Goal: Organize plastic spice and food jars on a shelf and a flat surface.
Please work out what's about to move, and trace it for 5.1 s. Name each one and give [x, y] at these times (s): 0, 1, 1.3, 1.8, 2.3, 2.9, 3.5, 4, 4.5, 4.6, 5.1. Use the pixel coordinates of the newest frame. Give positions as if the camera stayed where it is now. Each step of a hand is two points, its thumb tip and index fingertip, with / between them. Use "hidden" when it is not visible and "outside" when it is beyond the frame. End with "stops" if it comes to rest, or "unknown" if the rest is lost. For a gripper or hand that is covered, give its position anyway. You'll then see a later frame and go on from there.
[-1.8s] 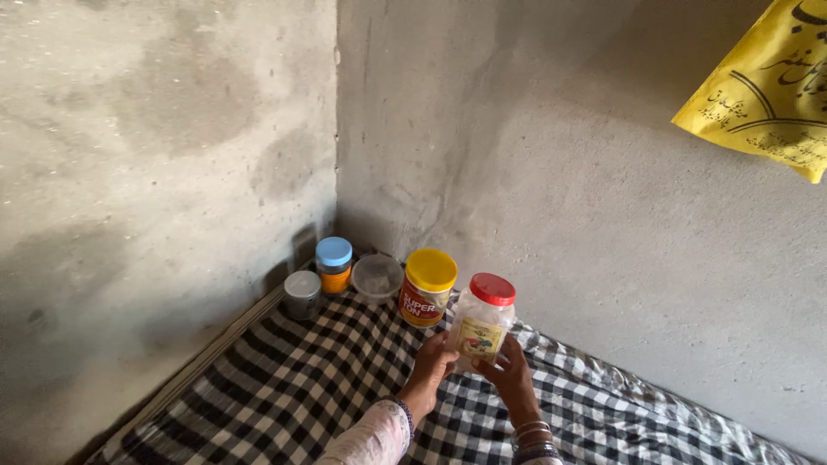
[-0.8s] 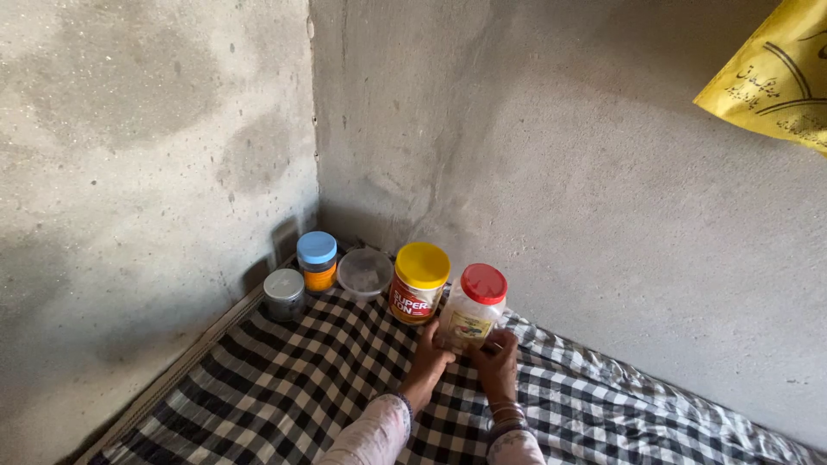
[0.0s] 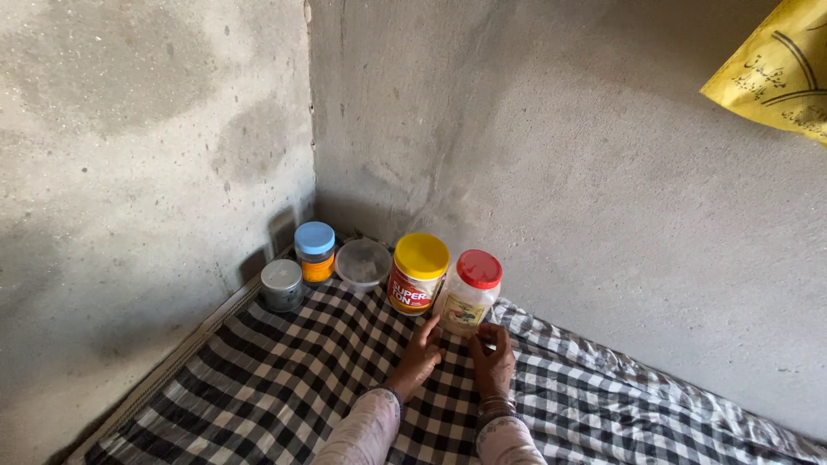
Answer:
left hand: [438, 357]/[438, 314] [449, 367]/[433, 319] [448, 380]/[436, 328] [437, 386]/[427, 335] [408, 429]/[386, 358] outside/[221, 403] outside unknown
right hand: [472, 336]/[482, 329] [471, 344]/[478, 332] [454, 374]/[468, 340] [449, 390]/[471, 348] [423, 443]/[449, 377] outside/[287, 427] outside unknown

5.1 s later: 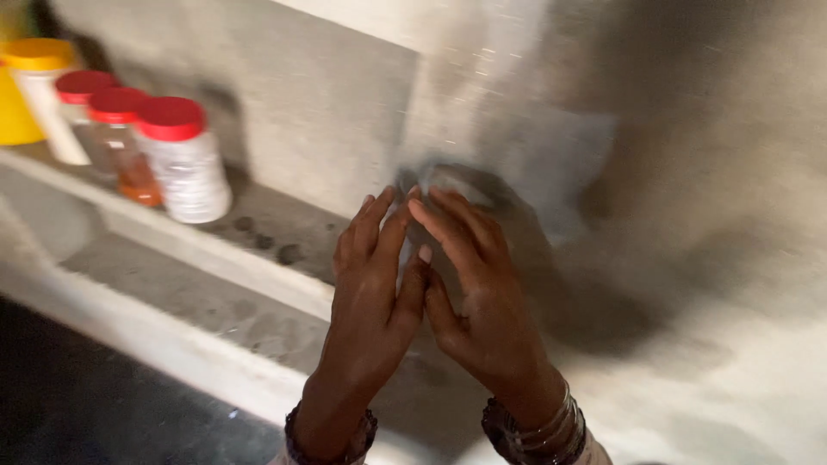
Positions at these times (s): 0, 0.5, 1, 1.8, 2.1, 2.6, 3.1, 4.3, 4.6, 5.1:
tall ribbed red-lidded jar of white powder: [185, 160] [185, 160] [185, 160] [222, 165] [228, 169] [314, 229] [522, 309] outside outside outside
left hand: [417, 255]/[410, 200] [236, 190]/[216, 146] [170, 165]/[127, 115] [218, 167]/[154, 114] [219, 166]/[163, 121] [323, 230]/[261, 164] [560, 332]/[515, 228] unknown
right hand: [424, 273]/[417, 204] [250, 205]/[217, 136] [186, 176]/[153, 121] [206, 200]/[169, 151] [209, 205]/[176, 159] [286, 269]/[261, 205] [519, 366]/[530, 294] unknown

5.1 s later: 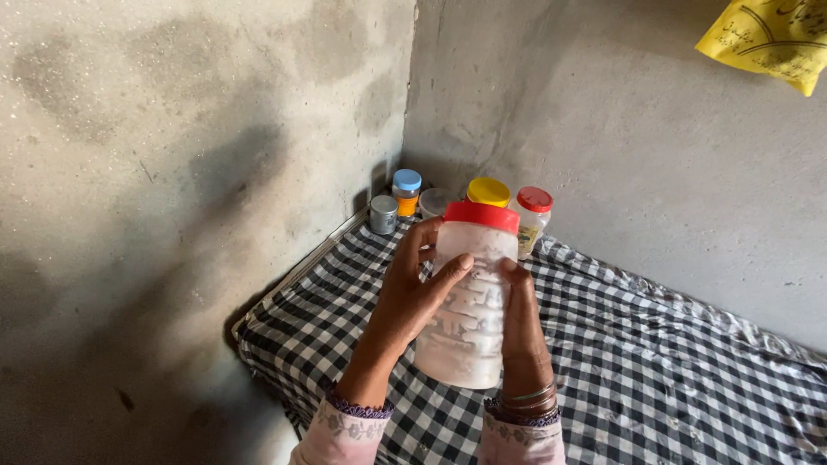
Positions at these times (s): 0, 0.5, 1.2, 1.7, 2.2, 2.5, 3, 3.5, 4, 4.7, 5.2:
tall ribbed red-lidded jar of white powder: [469, 294] [467, 295] [446, 282] [432, 280] [434, 278] [444, 276] [453, 255] [432, 256] [435, 251] [423, 253] [423, 253]
left hand: [468, 259]/[446, 221] [459, 258]/[434, 225] [448, 256]/[431, 225] [400, 237]/[412, 229] [403, 234]/[408, 225] [419, 238]/[416, 226] [438, 243]/[425, 217] [415, 242]/[401, 218] [417, 243]/[402, 221] [439, 254]/[398, 224] [424, 254]/[402, 225]
right hand: [508, 267]/[475, 258] [506, 266]/[477, 257] [481, 247]/[490, 211] [474, 260]/[454, 243] [464, 268]/[453, 249] [476, 264]/[458, 250] [460, 256]/[482, 226] [448, 269]/[468, 222] [443, 265]/[469, 218] [449, 272]/[457, 226] [468, 282]/[454, 248]

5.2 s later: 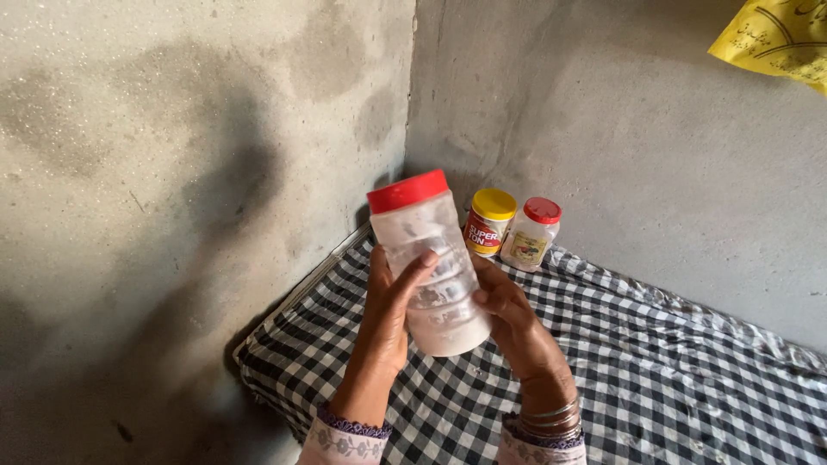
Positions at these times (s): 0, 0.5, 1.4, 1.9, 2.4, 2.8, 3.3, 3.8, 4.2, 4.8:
tall ribbed red-lidded jar of white powder: [429, 265] [419, 260] [420, 257] [424, 257] [439, 258] [447, 250] [456, 249] [445, 247] [428, 257] [433, 261]
left hand: [429, 269]/[407, 235] [387, 255]/[405, 240] [376, 251]/[406, 238] [404, 259]/[407, 251] [429, 260]/[400, 243] [431, 265]/[406, 243] [426, 269]/[421, 248] [454, 278]/[418, 244] [459, 281]/[445, 254] [418, 271]/[419, 261]
right hand: [476, 296]/[462, 258] [491, 280]/[475, 256] [491, 285]/[467, 252] [490, 283]/[467, 256] [480, 297]/[458, 261] [471, 285]/[472, 256] [474, 287]/[493, 243] [446, 292]/[480, 231] [448, 294]/[462, 244] [470, 290]/[468, 252]

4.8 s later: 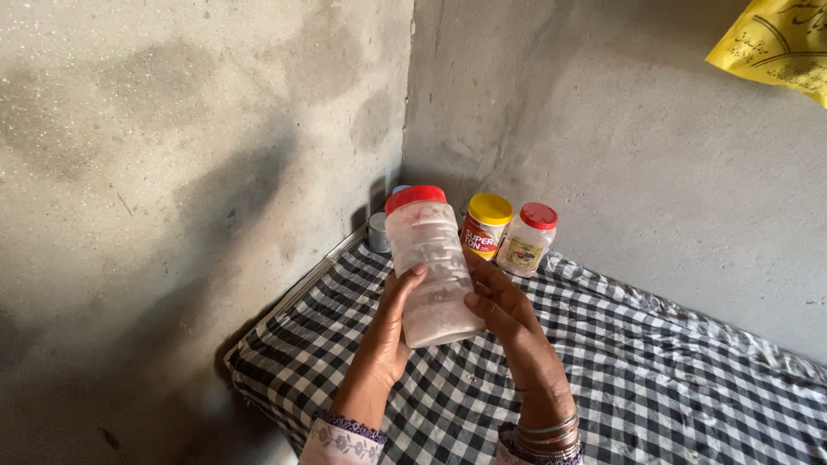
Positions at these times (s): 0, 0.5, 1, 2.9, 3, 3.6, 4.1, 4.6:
tall ribbed red-lidded jar of white powder: [432, 267] [430, 267] [452, 271] [408, 322] [425, 316] [484, 297] [496, 295] [504, 304]
left hand: [416, 277]/[418, 267] [406, 275]/[417, 271] [435, 289]/[430, 258] unknown
right hand: [468, 297]/[467, 258] [472, 291]/[466, 265] [438, 325]/[469, 265] [401, 374]/[453, 315] [427, 361]/[466, 305] [531, 307]/[519, 287] [544, 307]/[513, 288] [539, 315]/[532, 309]

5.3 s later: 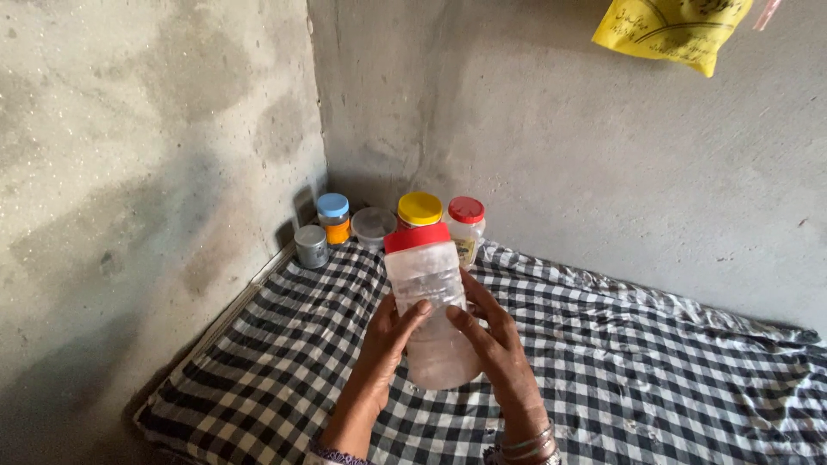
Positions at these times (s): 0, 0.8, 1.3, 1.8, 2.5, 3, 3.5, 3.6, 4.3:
tall ribbed red-lidded jar of white powder: [430, 305] [426, 302] [461, 301] [443, 300] [448, 300] [452, 315] [455, 324] [455, 317] [496, 313]
left hand: [425, 305]/[416, 295] [429, 303]/[405, 287] [444, 316]/[432, 297] [444, 315]/[418, 307] [462, 335]/[416, 292] [457, 349]/[416, 286] [462, 351]/[418, 290] [457, 348]/[415, 291] [480, 345]/[466, 308]
right hand: [450, 335]/[444, 301] [427, 337]/[459, 276] [493, 310]/[483, 289] [496, 308]/[469, 306] [468, 315]/[464, 294] [448, 348]/[468, 288] [450, 352]/[470, 287] [447, 354]/[469, 287] [492, 338]/[511, 308]

